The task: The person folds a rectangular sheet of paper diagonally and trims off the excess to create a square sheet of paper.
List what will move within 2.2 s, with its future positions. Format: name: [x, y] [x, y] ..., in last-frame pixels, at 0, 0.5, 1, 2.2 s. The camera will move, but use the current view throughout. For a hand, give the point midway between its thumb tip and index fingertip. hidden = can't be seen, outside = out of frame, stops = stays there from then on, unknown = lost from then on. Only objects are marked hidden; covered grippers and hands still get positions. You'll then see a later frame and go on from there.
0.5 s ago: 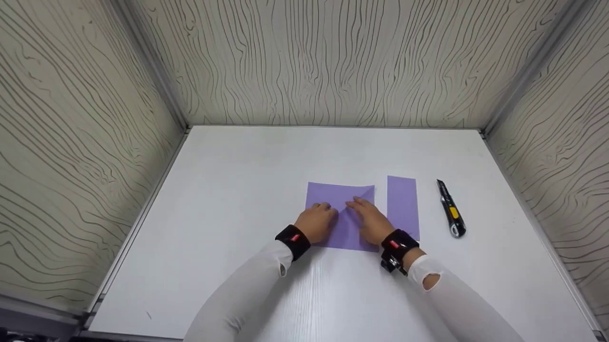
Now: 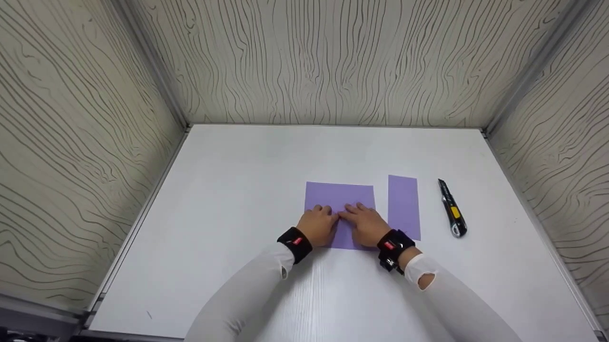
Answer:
left hand: [343, 228] [339, 234] [329, 240] [317, 240]
right hand: [355, 229] [354, 224] [360, 213] [395, 202]

